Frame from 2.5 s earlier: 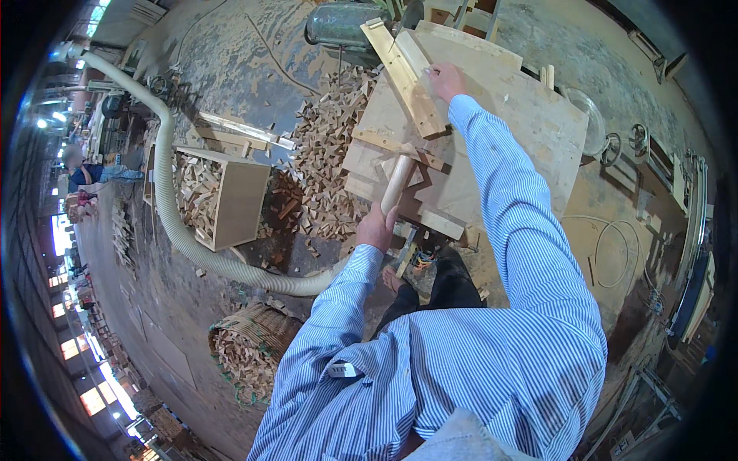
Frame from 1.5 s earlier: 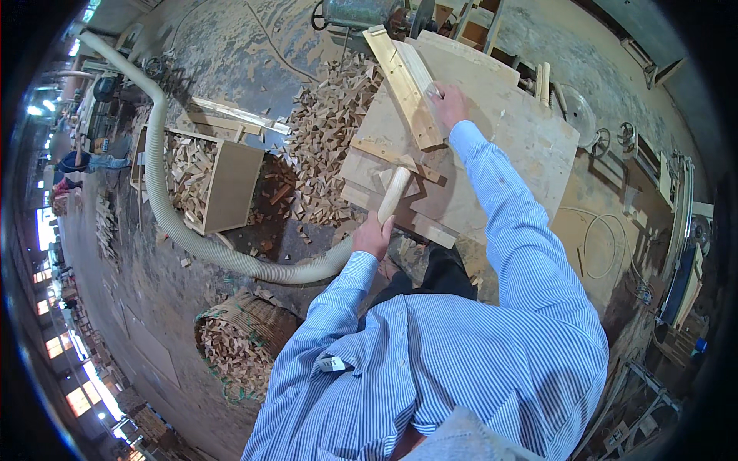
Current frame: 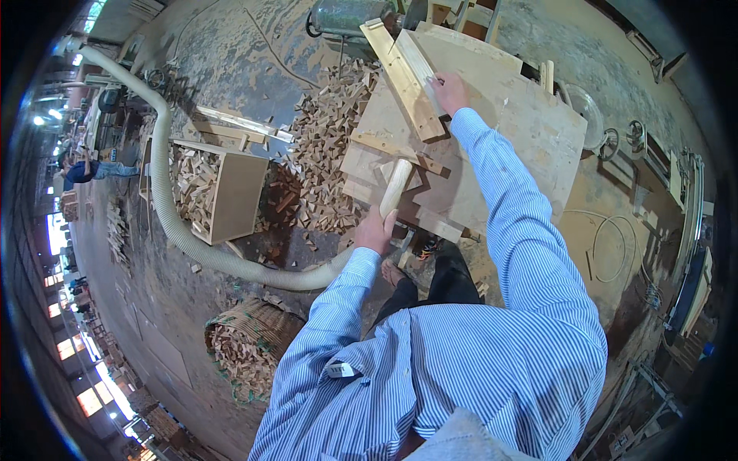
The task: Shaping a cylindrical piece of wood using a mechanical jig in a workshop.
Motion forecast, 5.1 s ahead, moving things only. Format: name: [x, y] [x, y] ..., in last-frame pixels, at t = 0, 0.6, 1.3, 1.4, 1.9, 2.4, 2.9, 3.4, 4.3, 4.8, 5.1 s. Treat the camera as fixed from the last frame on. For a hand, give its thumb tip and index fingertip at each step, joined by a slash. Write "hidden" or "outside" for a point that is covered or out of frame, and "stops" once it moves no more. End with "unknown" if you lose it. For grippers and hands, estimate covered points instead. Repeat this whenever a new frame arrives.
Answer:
pale wooden strip: [420, 66] [413, 66] [425, 46] [425, 46] [422, 70] [421, 80] [410, 63] [414, 47] [411, 60] [411, 63] [412, 52]
sliding plywood jig table with cylindrical handle: [461, 138] [454, 142] [469, 117] [469, 117] [460, 140] [454, 152] [457, 146] [462, 129] [457, 140] [458, 146] [460, 135]
left hand: [394, 212]/[379, 213] [392, 219]/[377, 222] [403, 186]/[386, 191] [401, 187]/[385, 192] [393, 214]/[378, 214] [390, 229]/[375, 230] [392, 228]/[377, 229] [398, 205]/[383, 208] [391, 218]/[377, 219] [391, 225]/[375, 228] [396, 210]/[379, 215]
right hand: [429, 78]/[431, 77] [422, 79]/[426, 79] [432, 57]/[436, 58] [432, 62]/[437, 61] [430, 90]/[437, 91] [424, 100]/[437, 100] [417, 78]/[423, 80] [424, 60]/[426, 61] [420, 75]/[422, 77] [416, 77]/[420, 80] [421, 66]/[424, 69]

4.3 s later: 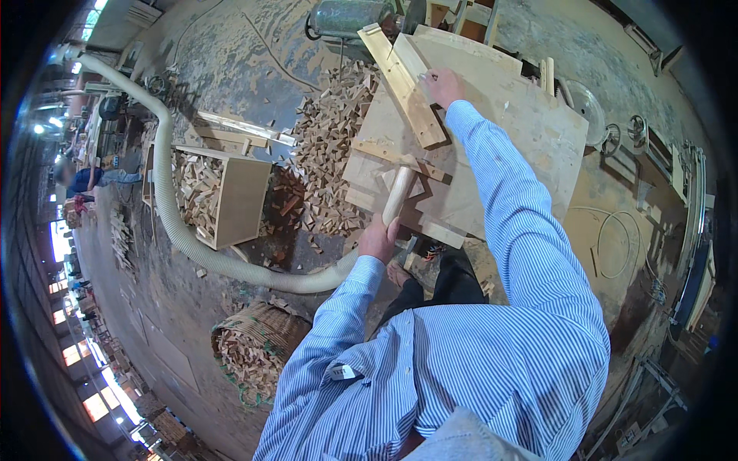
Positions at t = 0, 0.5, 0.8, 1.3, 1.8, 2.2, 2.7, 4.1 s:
pale wooden strip: [414, 61] [413, 64] [415, 53] [422, 42] [428, 55] [411, 76] [410, 63] [410, 61]
sliding plywood jig table with cylindrical handle: [461, 141] [462, 147] [464, 135] [471, 117] [464, 135] [455, 152] [461, 146] [460, 146]
left hand: [396, 220]/[382, 221] [397, 227]/[381, 230] [401, 212]/[385, 217] [408, 189]/[390, 194] [399, 211]/[383, 213] [393, 231]/[378, 231] [397, 226]/[382, 230] [396, 224]/[381, 227]
right hand: [423, 75]/[425, 78] [419, 78]/[423, 80] [424, 66]/[427, 69] [428, 51]/[431, 53] [434, 76]/[443, 70] [423, 95]/[430, 92] [419, 76]/[424, 75] [421, 73]/[423, 71]

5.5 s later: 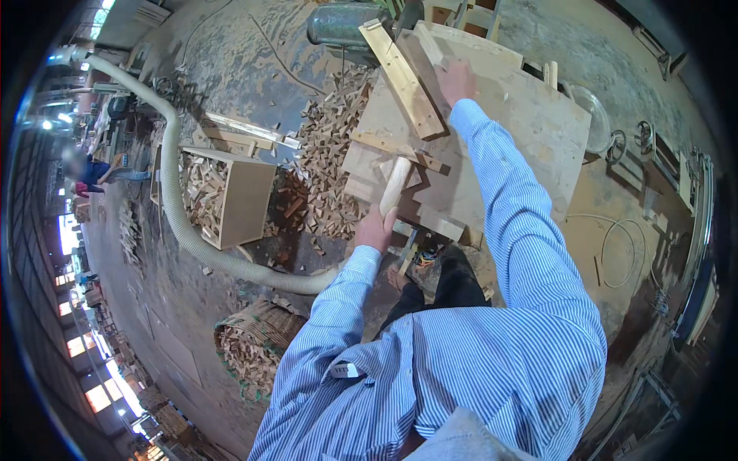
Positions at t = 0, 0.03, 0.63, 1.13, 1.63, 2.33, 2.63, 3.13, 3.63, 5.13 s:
pale wooden strip: [431, 48] [433, 49] [403, 72] [403, 59] [413, 44] [405, 62] [401, 64] [407, 51] [413, 40] [400, 52]
sliding plywood jig table with cylindrical handle: [462, 136] [464, 137] [454, 162] [458, 153] [466, 127] [456, 151] [455, 158] [461, 142] [468, 125] [456, 148]
left hand: [394, 209]/[380, 211] [394, 211]/[380, 213] [388, 243]/[374, 243] [391, 231]/[377, 233] [400, 202]/[386, 207] [390, 230]/[377, 231] [389, 239]/[375, 240] [394, 223]/[381, 225] [401, 201]/[388, 203] [391, 232]/[378, 234]
right hand: [429, 68]/[437, 63] [432, 71]/[440, 65] [410, 83]/[417, 83] [410, 70]/[417, 72] [417, 49]/[422, 51] [411, 70]/[416, 69] [407, 72]/[412, 72] [412, 58]/[417, 60] [418, 44]/[424, 43] [404, 57]/[413, 62]

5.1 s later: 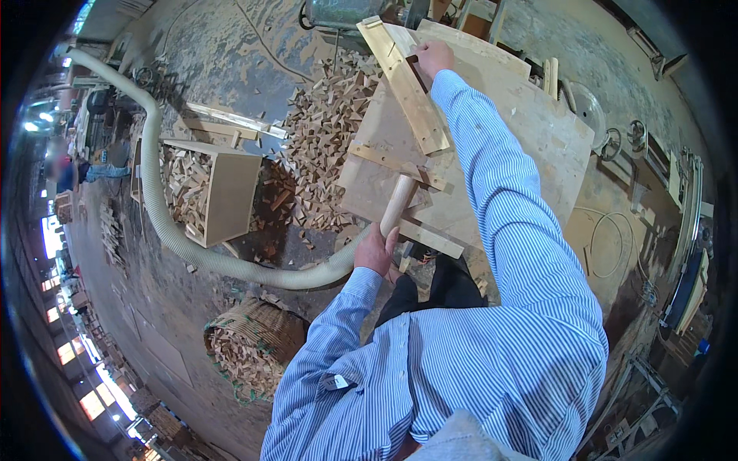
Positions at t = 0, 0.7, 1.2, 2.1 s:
pale wooden strip: [405, 41] [417, 28] [461, 37] [373, 234]
sliding plywood jig table with cylindrical handle: [464, 144] [474, 123] [490, 139] [444, 199]
left hand: [396, 231]/[381, 233] [406, 206]/[391, 208] [421, 209]/[405, 207] [393, 257]/[382, 252]
right hand: [410, 47]/[418, 52] [421, 30]/[428, 36] [468, 42]/[468, 48] [378, 243]/[376, 225]

